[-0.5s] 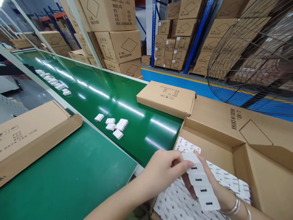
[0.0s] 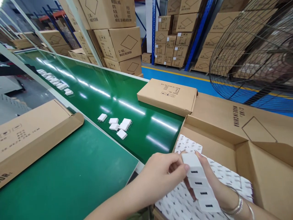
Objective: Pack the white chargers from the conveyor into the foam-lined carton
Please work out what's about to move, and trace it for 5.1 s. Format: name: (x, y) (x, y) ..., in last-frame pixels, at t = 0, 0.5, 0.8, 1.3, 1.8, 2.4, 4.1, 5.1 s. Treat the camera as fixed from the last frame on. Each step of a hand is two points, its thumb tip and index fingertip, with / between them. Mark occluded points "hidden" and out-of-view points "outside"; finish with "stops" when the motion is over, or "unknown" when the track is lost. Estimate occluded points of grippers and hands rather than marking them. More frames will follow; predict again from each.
stack of four white chargers: (200, 182) (198, 187) (196, 187) (198, 188) (196, 184) (217, 174) hidden hidden
stack of three white chargers: hidden hidden hidden hidden hidden hidden (147, 146) (158, 144)
left hand: (186, 165)/(182, 179) (182, 172)/(179, 185) (182, 171)/(177, 185) (169, 165)/(166, 178) (162, 153)/(164, 161) (215, 196)/(210, 209) (69, 181)/(68, 172) (138, 140)/(141, 137)
right hand: (193, 151)/(186, 175) (195, 154)/(187, 176) (194, 154)/(188, 176) (186, 155)/(182, 185) (187, 153)/(183, 179) (220, 146)/(207, 166) (148, 158)/(146, 148) (162, 151)/(156, 148)

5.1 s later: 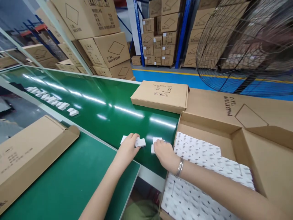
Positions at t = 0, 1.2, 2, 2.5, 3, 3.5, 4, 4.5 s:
stack of three white chargers: (157, 145) (182, 174) (236, 153) hidden hidden hidden hidden hidden
white charger: (124, 140) (124, 140) (124, 140) (141, 148) hidden hidden hidden hidden
stack of three white chargers: hidden (167, 144) (167, 144) (167, 144) (163, 136) (152, 136) (161, 145) (176, 162)
left hand: (136, 145)/(139, 141) (176, 177)/(169, 162) (237, 159)/(226, 147) (147, 148)/(142, 145) (163, 160)/(164, 152) (146, 141)/(149, 134) (130, 140)/(133, 137) (131, 140)/(134, 138)
right hand: (162, 151)/(156, 149) (187, 171)/(184, 161) (235, 155)/(230, 154) (183, 135)/(181, 135) (167, 141)/(164, 134) (153, 140)/(152, 135) (139, 143)/(143, 138) (160, 141)/(162, 153)

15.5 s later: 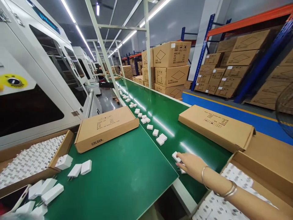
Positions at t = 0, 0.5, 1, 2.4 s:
stack of four white chargers: (178, 159) (181, 162) (181, 160) (229, 183)
right hand: (177, 165)/(176, 162) (187, 170)/(182, 164) (182, 167)/(185, 163) (230, 186)/(226, 171)

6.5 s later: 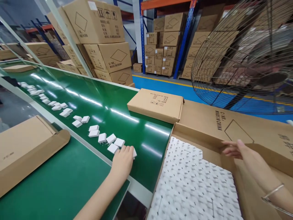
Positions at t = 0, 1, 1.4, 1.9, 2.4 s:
small stack of white chargers: (133, 152) (173, 193) (207, 151) hidden hidden
pair of white chargers: hidden (117, 152) (125, 149) (131, 154) (137, 151)
left hand: (130, 157)/(133, 152) (181, 198)/(178, 179) (124, 163)/(133, 154) (126, 159)/(135, 153) (132, 154)/(140, 148)
right hand: (235, 141)/(222, 145) (179, 173)/(164, 167) (204, 149)/(201, 148) (207, 148)/(203, 152) (210, 152)/(206, 150)

